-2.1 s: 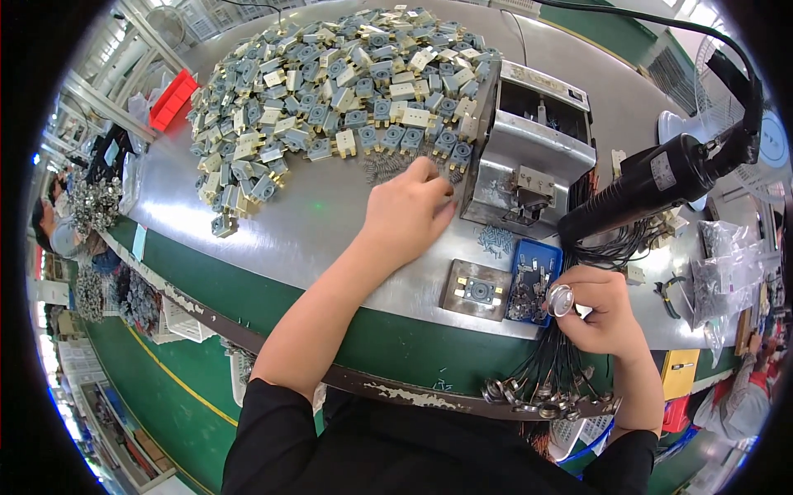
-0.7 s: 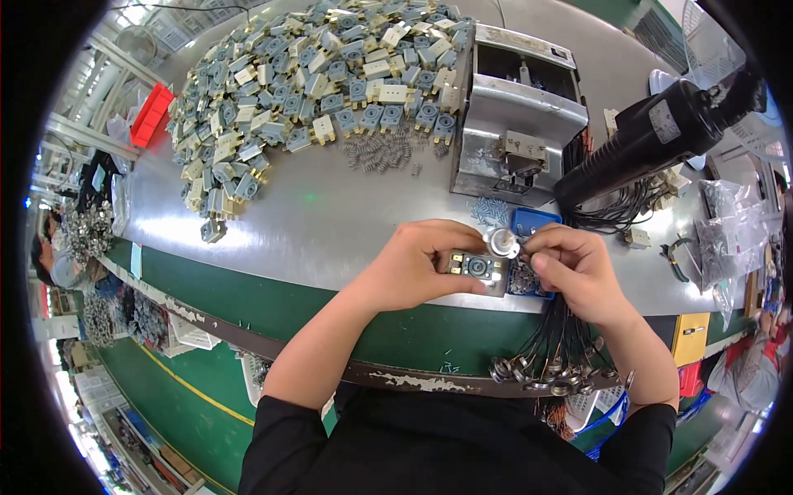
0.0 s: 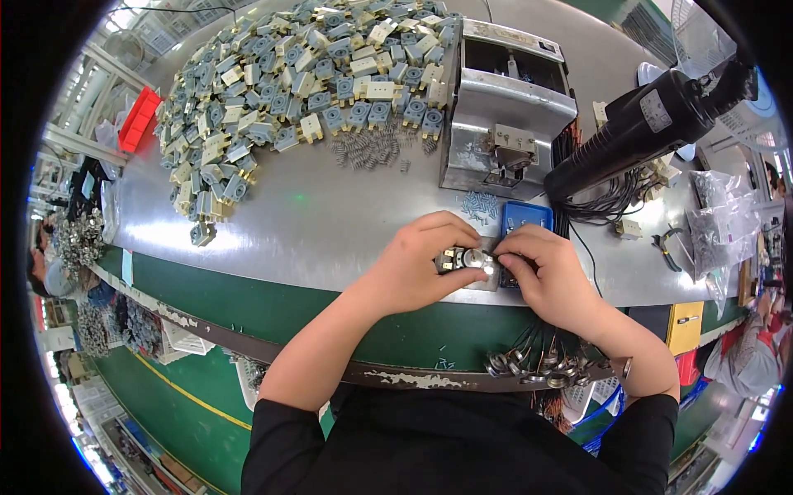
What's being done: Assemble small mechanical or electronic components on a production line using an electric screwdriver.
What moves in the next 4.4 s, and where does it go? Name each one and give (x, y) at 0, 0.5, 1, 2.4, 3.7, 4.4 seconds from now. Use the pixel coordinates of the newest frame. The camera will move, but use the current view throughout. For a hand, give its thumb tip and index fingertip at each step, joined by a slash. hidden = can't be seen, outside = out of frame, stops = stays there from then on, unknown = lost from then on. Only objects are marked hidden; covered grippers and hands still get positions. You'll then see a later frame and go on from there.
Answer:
right hand: (507, 261)/(501, 253) (505, 272)/(499, 261) (513, 260)/(496, 248) (510, 250)/(498, 234) (492, 257)/(481, 237) (696, 152)/(637, 97)

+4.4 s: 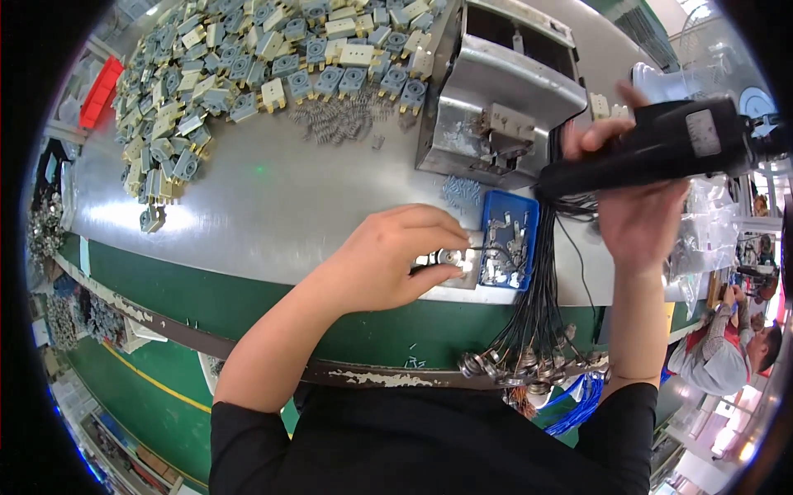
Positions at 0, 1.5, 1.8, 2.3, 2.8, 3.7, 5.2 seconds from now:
black electric screwdriver: (657, 146) (644, 115) (634, 220) (622, 222) (612, 239) (672, 121) (591, 180)
right hand: (715, 178)/(654, 103) (747, 165)/(580, 29) (727, 314)/(578, 82) (678, 319)/(551, 95) (660, 318)/(536, 106) (757, 184)/(656, 36) (666, 318)/(493, 58)

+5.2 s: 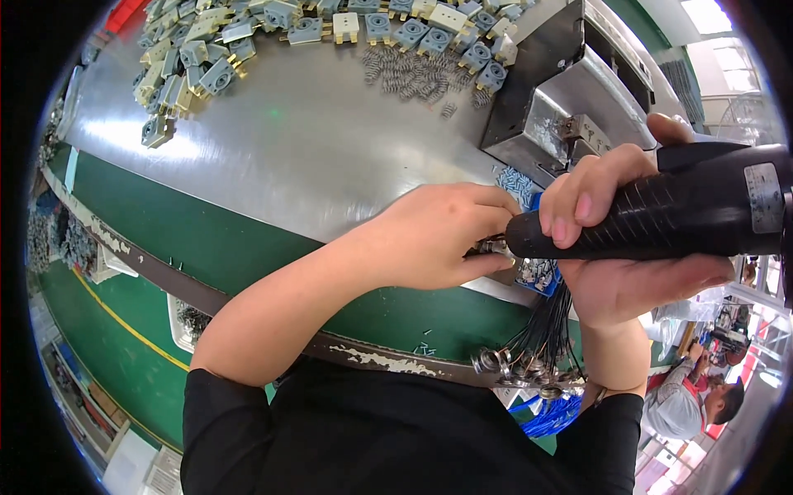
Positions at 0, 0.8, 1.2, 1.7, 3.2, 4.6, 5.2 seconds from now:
black electric screwdriver: (669, 210) (659, 259) (693, 234) (654, 167) (696, 181) stops
round metal sensor with black lead: hidden hidden hidden hidden (549, 305) (460, 261) (476, 256)
left hand: (502, 264)/(503, 236) (497, 265)/(503, 242) (497, 264)/(510, 234) (486, 262)/(505, 239) (513, 339)/(532, 315) (487, 278)/(489, 222) (486, 278)/(500, 243)
right hand: (746, 321)/(634, 80) (665, 399)/(634, 187) (744, 359)/(708, 93) (623, 239)/(621, 171) (576, 280)/(596, 267) (508, 266)/(514, 248) (530, 277)/(527, 262)

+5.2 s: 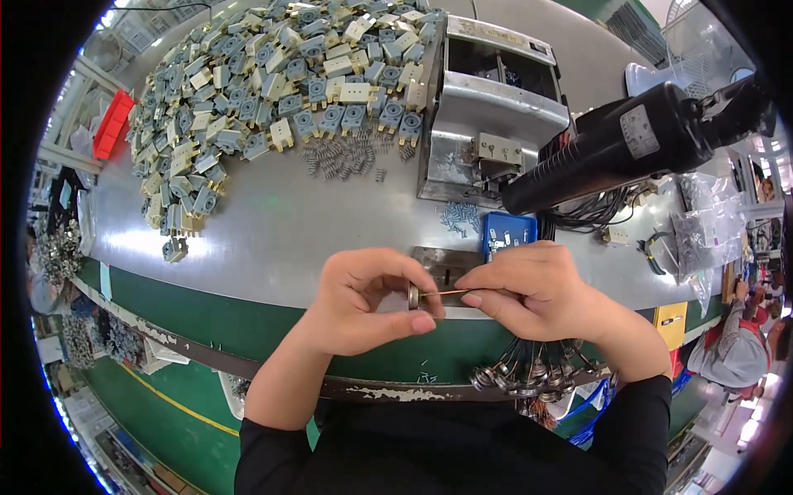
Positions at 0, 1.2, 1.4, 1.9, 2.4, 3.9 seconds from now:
round metal sensor with black lead: (414, 297) (463, 327) (461, 323) (455, 292) (455, 257) (539, 276)
left hand: (429, 312)/(428, 281) (466, 344)/(469, 328) (470, 347)/(471, 325) (449, 290)/(469, 295) (466, 268)/(472, 256) (238, 205)/(215, 182)
right hand: (473, 301)/(462, 290) (475, 337)/(488, 310) (467, 326)/(475, 302) (493, 300)/(463, 277) (494, 282)/(463, 244) (524, 285)/(525, 263)

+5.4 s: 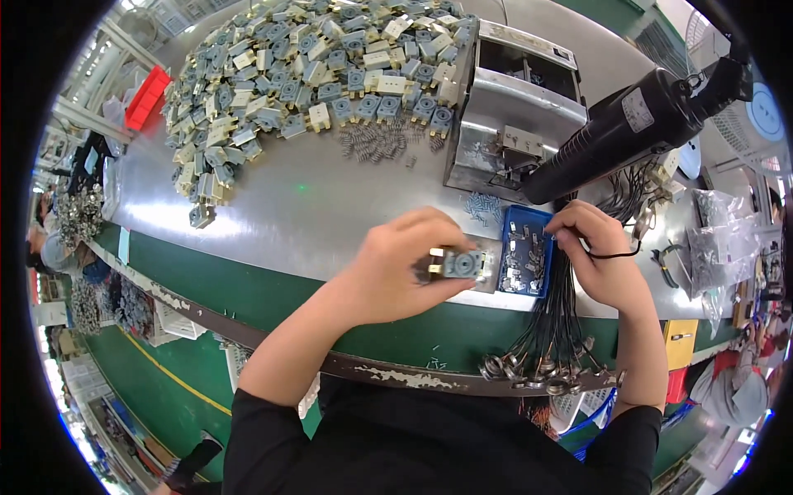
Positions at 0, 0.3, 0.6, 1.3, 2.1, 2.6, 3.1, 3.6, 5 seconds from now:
round metal sensor with black lead: (644, 223) (642, 238) (606, 250) (557, 239) (552, 235) (532, 227) (473, 213) (533, 250) (475, 258)
left hand: (460, 284)/(459, 251) (465, 280)/(468, 260) (465, 275)/(469, 258) (420, 191)/(422, 184) (493, 258)/(486, 245) (470, 253)/(469, 242) (430, 215)/(448, 208) (438, 229)/(448, 231) (472, 276)/(478, 236)
right hand: (563, 235)/(556, 231) (558, 245)/(556, 239) (552, 251)/(547, 241) (539, 263)/(517, 257) (509, 265)/(513, 246) (497, 262)/(505, 245) (480, 237)/(491, 229) (536, 294)/(537, 286) (503, 264)/(497, 264)

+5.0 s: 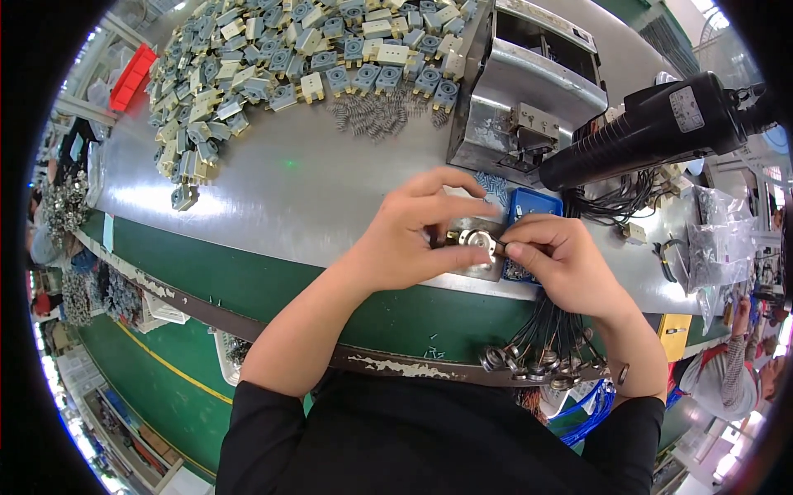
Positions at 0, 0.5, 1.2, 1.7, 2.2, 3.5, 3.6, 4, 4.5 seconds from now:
black electric screwdriver: (650, 130) (650, 130) (650, 130) (650, 130) (650, 130) (650, 130) (650, 130) (654, 139) (675, 103)
gray and cream switch housing: (466, 240) (461, 244) (462, 249) (461, 247) (465, 247) (462, 250) (462, 249) (455, 254) (456, 254)
left hand: (478, 263)/(485, 220) (473, 267)/(475, 238) (471, 270)/(476, 241) (472, 267)/(478, 241) stops
right hand: (511, 251)/(503, 250) (511, 252)/(502, 241) (513, 256)/(500, 244) (521, 238)/(507, 228) (508, 242)/(501, 235) (565, 238)/(598, 213) (681, 212)/(683, 166) (721, 178)/(580, 61) (764, 199)/(659, 27)

